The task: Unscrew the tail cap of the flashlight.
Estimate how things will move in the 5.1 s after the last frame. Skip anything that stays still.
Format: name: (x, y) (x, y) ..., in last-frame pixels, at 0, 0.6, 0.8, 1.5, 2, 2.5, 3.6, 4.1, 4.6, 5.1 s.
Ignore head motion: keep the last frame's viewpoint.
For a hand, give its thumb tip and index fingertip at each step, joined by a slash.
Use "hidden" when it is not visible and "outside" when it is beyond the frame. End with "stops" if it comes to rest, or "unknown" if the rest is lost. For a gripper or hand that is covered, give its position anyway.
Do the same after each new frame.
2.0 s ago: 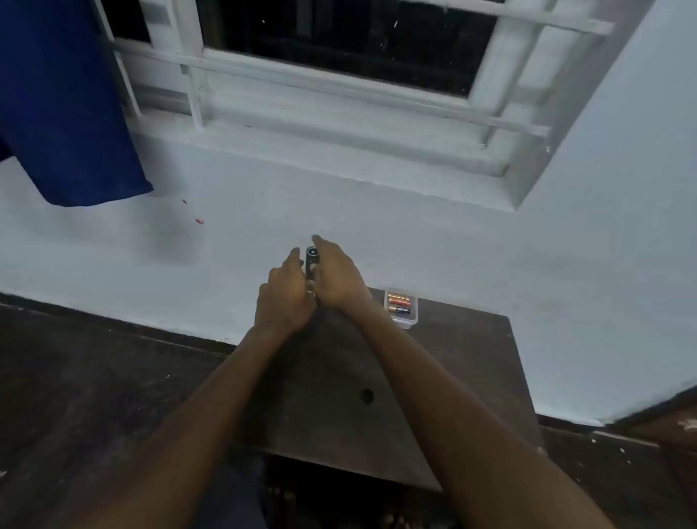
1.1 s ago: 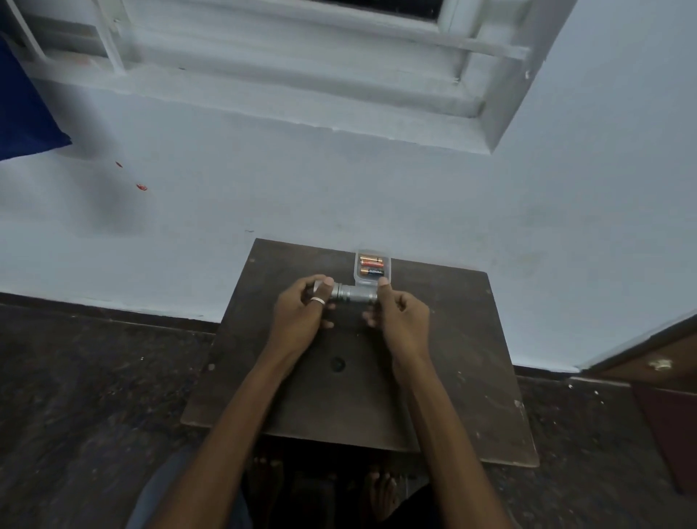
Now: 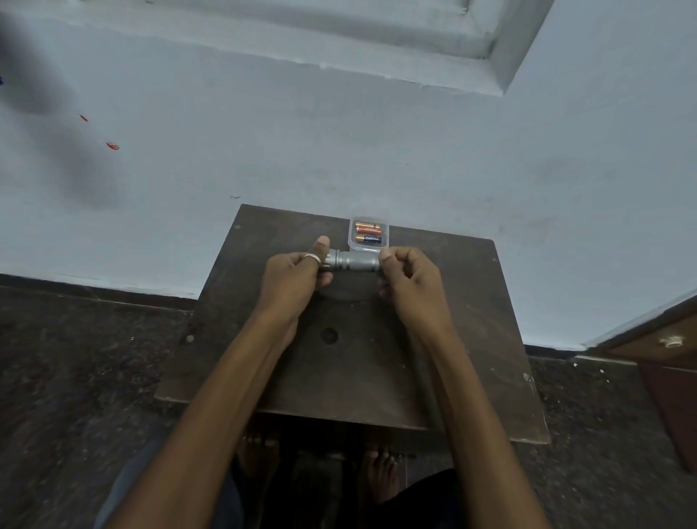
right hand: (385, 252)/(378, 261) (385, 263)/(378, 265) (381, 272)/(382, 258) (385, 250)/(379, 262) (379, 271)/(379, 252) (380, 254)/(376, 265) (381, 247)/(375, 263) (377, 263)/(375, 249) (376, 267)/(373, 253) (380, 253)/(375, 265)

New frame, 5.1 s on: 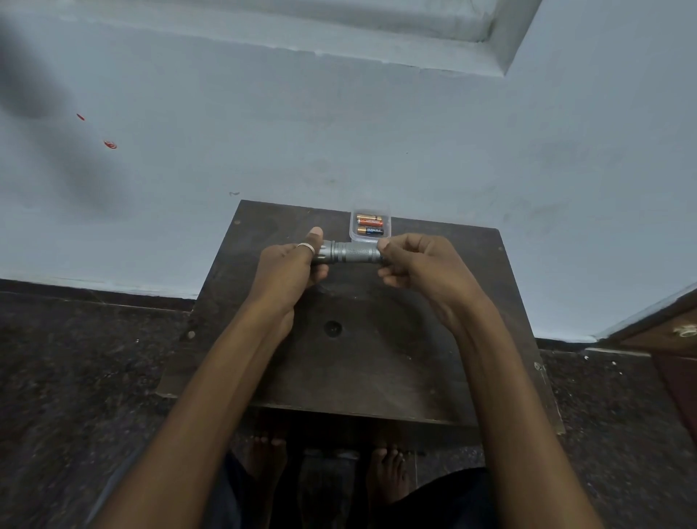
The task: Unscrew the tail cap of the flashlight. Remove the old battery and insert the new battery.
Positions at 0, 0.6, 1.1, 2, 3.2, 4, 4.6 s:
silver flashlight body: (348, 252) (349, 251) (342, 246) (347, 238) (348, 232) (285, 227) (286, 225)
flashlight tail cap: (383, 252) (386, 252) (388, 260) (381, 276) stops
black battery holder: hidden hidden hidden (385, 243) (388, 220) (396, 218) (374, 244)
yellow and silver battery: hidden hidden hidden hidden (383, 223) (393, 219) (374, 243)
left hand: (318, 227)/(325, 246) (317, 225)/(323, 245) (311, 225)/(318, 240) (313, 211)/(323, 227) (337, 253)/(329, 229) (300, 246)/(281, 239) (333, 244)/(332, 261)
right hand: (382, 243)/(378, 255) (383, 237)/(374, 258) (384, 274)/(387, 251) (385, 224)/(370, 237) (392, 216)/(389, 214) (409, 211)/(403, 210) (385, 223)/(385, 231)

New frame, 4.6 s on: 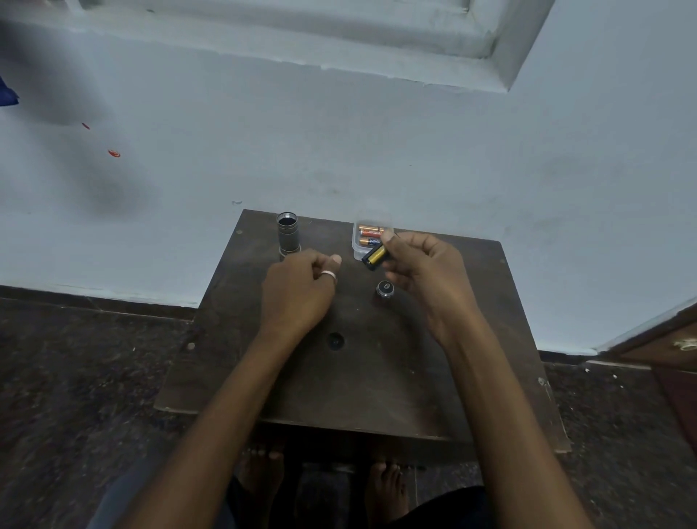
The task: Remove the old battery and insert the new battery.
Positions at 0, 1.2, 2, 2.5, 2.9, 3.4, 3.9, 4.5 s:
black battery holder: (377, 255) (360, 257) (359, 262) (356, 263) (361, 261) (359, 260) stops
yellow and silver battery: (377, 255) (363, 257) (364, 260) (361, 261) (406, 236) (410, 275) (398, 288) (398, 288)
left hand: (336, 256)/(334, 272) (350, 259)/(357, 262) (355, 258)/(365, 267) (351, 261)/(362, 270) (353, 254)/(361, 269) (349, 254)/(358, 265) (345, 254)/(357, 264) (353, 249)/(373, 263)
right hand: (388, 234)/(387, 243) (357, 271)/(367, 242) (361, 272)/(363, 248) (359, 266)/(358, 247) (421, 220)/(404, 238) (404, 274)/(413, 280) (398, 248)/(403, 268) (353, 275)/(369, 236)

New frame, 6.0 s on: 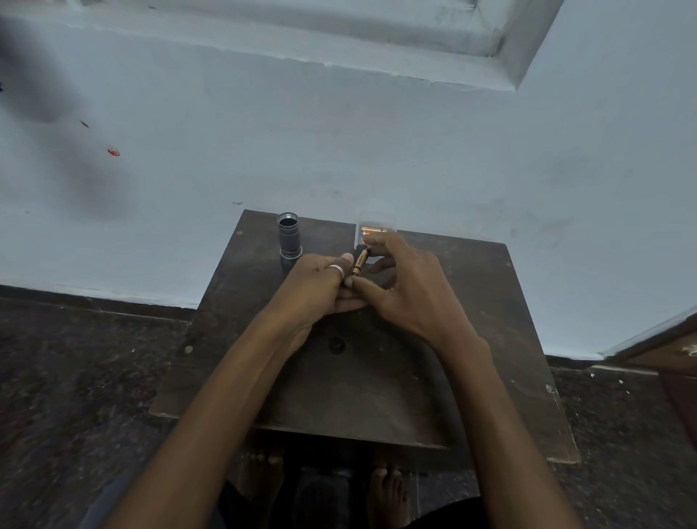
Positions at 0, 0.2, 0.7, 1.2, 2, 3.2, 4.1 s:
copper and black battery: (359, 262) (360, 261) (360, 259) (379, 243) (411, 282) hidden (407, 291)
orange and silver battery: hidden hidden hidden (361, 262) (360, 259) (359, 260) (383, 251)
right hand: (352, 279)/(362, 240) (358, 270)/(356, 249) (359, 269)/(357, 252) (397, 229)/(378, 242) (410, 280)/(416, 282) (347, 285)/(368, 246) (387, 244)/(398, 232)

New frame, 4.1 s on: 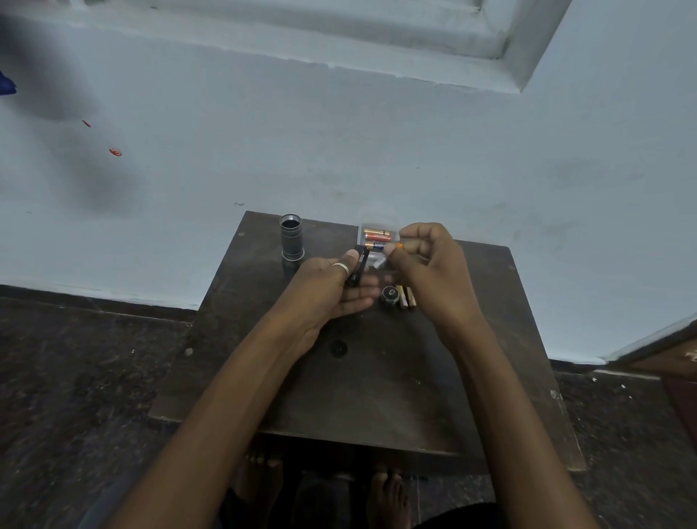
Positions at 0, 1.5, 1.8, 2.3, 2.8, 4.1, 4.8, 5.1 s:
orange and silver battery: (387, 254) (416, 293) stops
black battery with copper end: (376, 245) (371, 245) (369, 237) (370, 251) (353, 253) (355, 258) hidden hidden
left hand: (355, 249)/(374, 269) (350, 254)/(368, 275) (345, 253)/(363, 274) (347, 253)/(369, 271) (344, 250)/(372, 264) (358, 253)/(367, 263) (345, 252)/(361, 262) (340, 253)/(358, 261)
right hand: (390, 247)/(401, 235) (382, 232)/(374, 231) (381, 232)/(376, 225) (377, 238)/(379, 233) (350, 266)/(357, 244) (350, 274)/(364, 226) (376, 225)/(371, 222) (377, 232)/(372, 228)

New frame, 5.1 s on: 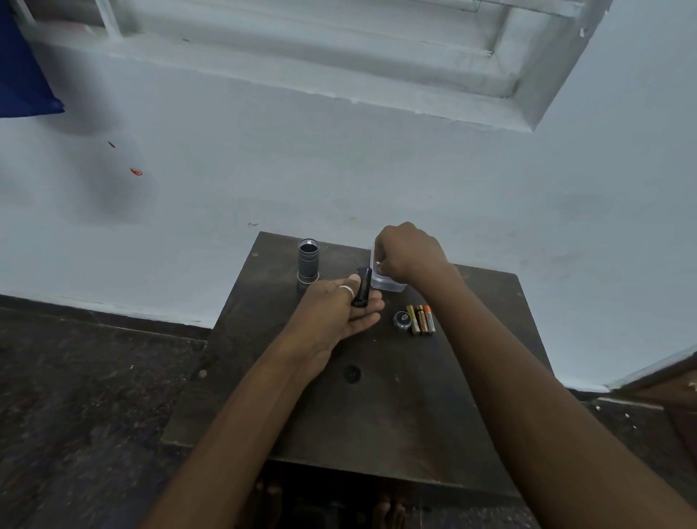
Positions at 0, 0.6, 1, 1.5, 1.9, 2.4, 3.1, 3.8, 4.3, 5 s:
red battery: (383, 266) (378, 275) (368, 278) (367, 282) (369, 279) (373, 277) hidden hidden hidden hidden
gold battery: (387, 256) (387, 256) (387, 256) (387, 256) (387, 256) (387, 256) (387, 256) (395, 259) (402, 260) (370, 288)
left hand: (355, 277)/(373, 286) (356, 278)/(378, 288) (355, 279)/(378, 287) (359, 275)/(382, 285) (375, 285)/(385, 293) (375, 283)/(384, 288) (361, 285)/(378, 290) stops
right hand: (390, 257)/(384, 253) (386, 265)/(390, 260) (374, 281)/(375, 276) (363, 298)/(374, 255) (363, 300)/(376, 255) (368, 305)/(381, 253) (403, 258)/(391, 249) (393, 251)/(389, 251) (409, 253)/(404, 240) (373, 303)/(372, 275)

